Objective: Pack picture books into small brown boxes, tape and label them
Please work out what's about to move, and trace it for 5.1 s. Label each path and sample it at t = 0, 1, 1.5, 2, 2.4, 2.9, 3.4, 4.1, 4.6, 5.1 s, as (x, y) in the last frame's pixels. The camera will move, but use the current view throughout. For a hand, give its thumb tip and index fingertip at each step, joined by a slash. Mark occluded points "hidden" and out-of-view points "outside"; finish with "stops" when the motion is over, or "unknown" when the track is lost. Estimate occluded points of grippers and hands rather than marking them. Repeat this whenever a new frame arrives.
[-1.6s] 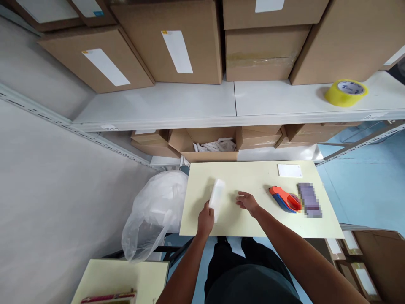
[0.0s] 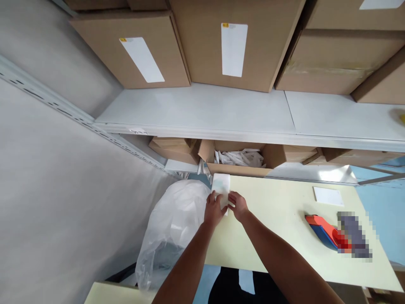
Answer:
small brown cardboard box: hidden hidden hidden hidden hidden hidden hidden outside outside (273, 263)
left hand: (224, 206)/(222, 195) (272, 268)/(267, 246) outside unknown
right hand: (232, 191)/(229, 192) (274, 253)/(265, 238) unknown

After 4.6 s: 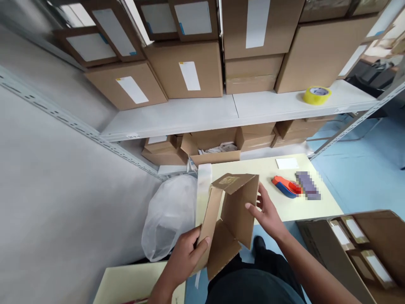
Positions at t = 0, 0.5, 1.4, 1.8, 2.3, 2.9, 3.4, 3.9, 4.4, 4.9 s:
small brown cardboard box: (229, 220) (237, 203) (233, 197) (240, 196) (241, 196) (245, 196) (247, 192) (248, 189) (250, 196) (252, 202)
left hand: (210, 235)/(212, 237) (219, 185)/(217, 182) (223, 188)/(217, 186) (228, 184)/(223, 182) (225, 192)/(223, 187) (225, 188)/(227, 186) (234, 189)/(224, 180) (235, 183)/(226, 177) (238, 190)/(229, 184) (239, 201)/(230, 191)
right hand: (249, 203)/(257, 180) (258, 203)/(262, 194) (281, 184)/(276, 188) (259, 186)/(256, 175) (263, 187)/(257, 176) (267, 191)/(264, 182) (267, 187)/(267, 178) (272, 182)/(271, 174) (271, 187)/(270, 178) (276, 200)/(276, 189)

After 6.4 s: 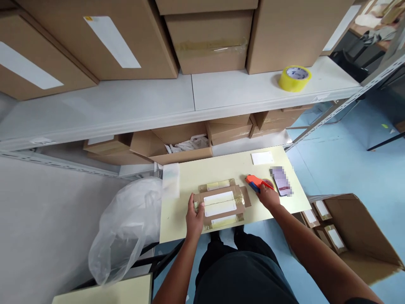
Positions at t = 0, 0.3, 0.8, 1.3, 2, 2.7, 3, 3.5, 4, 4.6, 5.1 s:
small brown cardboard box: (220, 203) (220, 203) (213, 208) (212, 211) (213, 212) (213, 213) (212, 213) (215, 209) (219, 208) (220, 204) (219, 204)
orange and blue tape dispenser: (258, 184) (250, 179) (226, 202) (222, 204) (211, 203) (210, 204) (209, 204) (207, 203) (216, 203) (242, 199) (251, 199)
left hand: (201, 202)/(193, 193) (202, 202)/(194, 194) (195, 206)/(190, 197) (201, 204)/(207, 204) (188, 205)/(194, 205) (192, 211)/(189, 202) (204, 215)/(194, 201) (208, 212)/(197, 191) (208, 210)/(200, 190) (212, 212)/(204, 188) (219, 218)/(216, 189)
right hand: (256, 191)/(257, 187) (252, 187)/(254, 188) (226, 205)/(231, 204) (220, 208)/(228, 206) (206, 209)/(218, 204) (204, 209)/(216, 205) (203, 209)/(216, 205) (202, 209)/(215, 205) (215, 208)/(225, 202) (241, 204)/(250, 200) (253, 203)/(260, 199)

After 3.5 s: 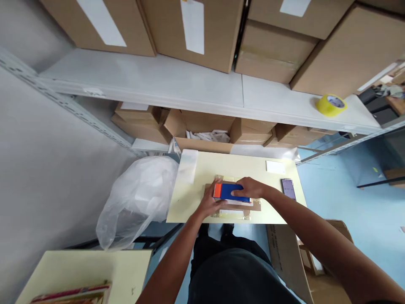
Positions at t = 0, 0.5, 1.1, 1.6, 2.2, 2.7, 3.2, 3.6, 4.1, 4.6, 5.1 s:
small brown cardboard box: (233, 200) (236, 201) (237, 197) (237, 197) (236, 197) (235, 196) (236, 197) (238, 197) (235, 194) (240, 197) (235, 184)
orange and blue tape dispenser: (231, 192) (241, 193) (264, 197) (272, 199) (282, 199) (264, 194) (271, 187) stops
left hand: (226, 202)/(217, 180) (225, 200)/(220, 180) (228, 202)/(225, 179) (233, 210)/(236, 182) (228, 207)/(235, 188) (228, 207)/(236, 191) (228, 206)/(236, 191) (228, 207)/(235, 191) (229, 207)/(235, 191) (232, 199)/(230, 182) (216, 192)/(207, 179)
right hand: (229, 195)/(238, 196) (241, 197)/(248, 195) (263, 200)/(269, 199) (273, 202)/(277, 201) (281, 201)/(283, 200) (264, 197)/(265, 194) (271, 194)/(266, 191) (257, 192)/(252, 184) (251, 191)/(248, 188) (250, 194)/(252, 182) (259, 194)/(260, 182)

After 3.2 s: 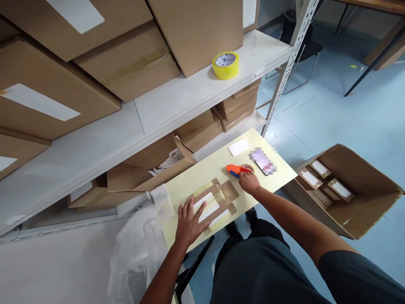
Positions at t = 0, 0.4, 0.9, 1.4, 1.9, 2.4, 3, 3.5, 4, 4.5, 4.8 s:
small green and yellow picture book: (163, 202) (163, 202) (163, 202) (163, 202) (163, 202) (163, 202) (163, 202) (163, 202) (161, 201) (163, 201) (172, 198)
white foam wrapping sheet: (163, 202) (163, 202) (163, 202) (163, 202) (163, 202) (163, 202) (163, 202) (163, 202) (161, 201) (163, 201) (172, 198)
small brown cardboard box: (208, 207) (207, 207) (207, 205) (208, 207) (191, 203) (203, 199) (198, 199) (201, 195) stops
left hand: (207, 219)/(205, 202) (208, 219)/(205, 202) (208, 219)/(205, 202) (203, 212)/(194, 198) (181, 220)/(171, 213) (185, 218)/(186, 214) (179, 208)/(184, 205) (182, 220)/(186, 217) (163, 205)/(157, 206) (168, 206)/(161, 205) unknown
right hand: (243, 178)/(240, 176) (224, 188)/(217, 184) (223, 189)/(221, 186) (215, 197)/(215, 183) (215, 198)/(213, 185) (225, 200)/(226, 193) (216, 189)/(217, 186) (231, 186)/(227, 189) (241, 198)/(241, 198) (227, 207)/(232, 203) (213, 208)/(216, 199)

